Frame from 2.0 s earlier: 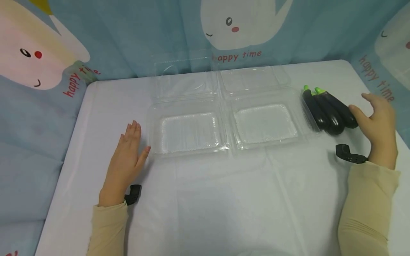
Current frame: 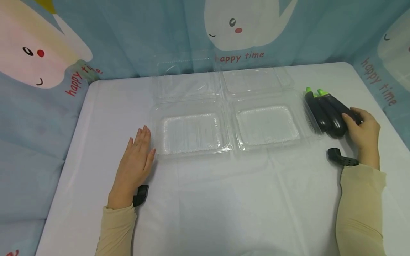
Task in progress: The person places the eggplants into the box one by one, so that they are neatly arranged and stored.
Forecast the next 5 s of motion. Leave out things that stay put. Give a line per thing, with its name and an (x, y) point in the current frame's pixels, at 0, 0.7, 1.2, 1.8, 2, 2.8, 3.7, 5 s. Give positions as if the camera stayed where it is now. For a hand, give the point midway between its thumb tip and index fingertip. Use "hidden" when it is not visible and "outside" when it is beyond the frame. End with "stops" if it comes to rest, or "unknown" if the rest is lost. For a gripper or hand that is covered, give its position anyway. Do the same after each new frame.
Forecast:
slender dark eggplant: (340, 108) (341, 108) (341, 108) (343, 106) (344, 106) (345, 105) (345, 105) (349, 98)
right hand: (350, 109) (351, 110) (351, 109) (354, 108) (354, 107) (356, 108) (356, 108) (360, 101)

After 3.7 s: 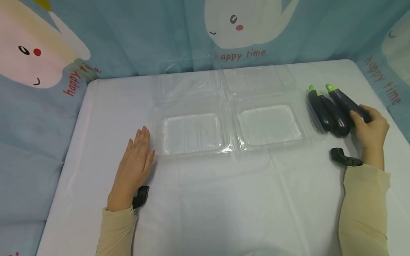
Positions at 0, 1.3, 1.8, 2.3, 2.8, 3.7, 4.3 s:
slender dark eggplant: (348, 104) (353, 97) (354, 96) (351, 96) (352, 94) (358, 87) (352, 84)
right hand: (360, 107) (365, 100) (365, 98) (362, 97) (363, 95) (372, 87) (364, 84)

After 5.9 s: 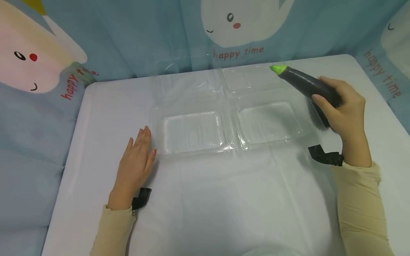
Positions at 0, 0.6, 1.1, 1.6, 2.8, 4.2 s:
slender dark eggplant: (307, 85) (272, 88) (258, 93) (241, 104) (213, 125) (193, 141)
right hand: (314, 84) (281, 89) (266, 95) (249, 104) (220, 126) (197, 140)

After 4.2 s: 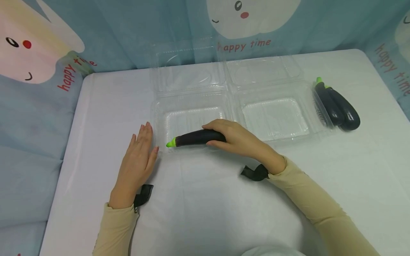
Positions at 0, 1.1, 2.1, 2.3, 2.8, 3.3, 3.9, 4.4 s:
right hand: (201, 137) (202, 136) (239, 120) (247, 117) (254, 115) (261, 110) (276, 101) (290, 94)

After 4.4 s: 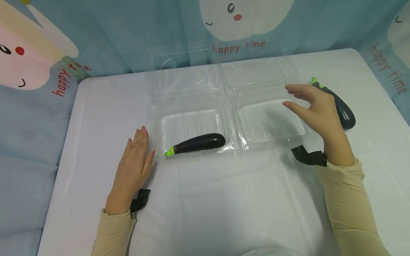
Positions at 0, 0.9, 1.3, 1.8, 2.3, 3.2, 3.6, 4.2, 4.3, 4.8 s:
right hand: (285, 95) (309, 89) (317, 89) (328, 86) (338, 84) (344, 91) (343, 95) (339, 96) stops

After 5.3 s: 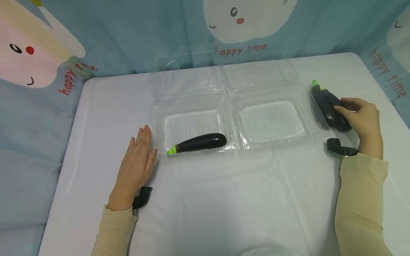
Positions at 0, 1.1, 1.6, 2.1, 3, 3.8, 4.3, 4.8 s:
plump dark eggplant: (337, 110) (341, 106) (345, 105) (352, 104) (361, 98) (352, 88) (343, 86) (332, 85)
right hand: (339, 100) (345, 99) (351, 99) (359, 98) (371, 93) (357, 83) (349, 80) (337, 81)

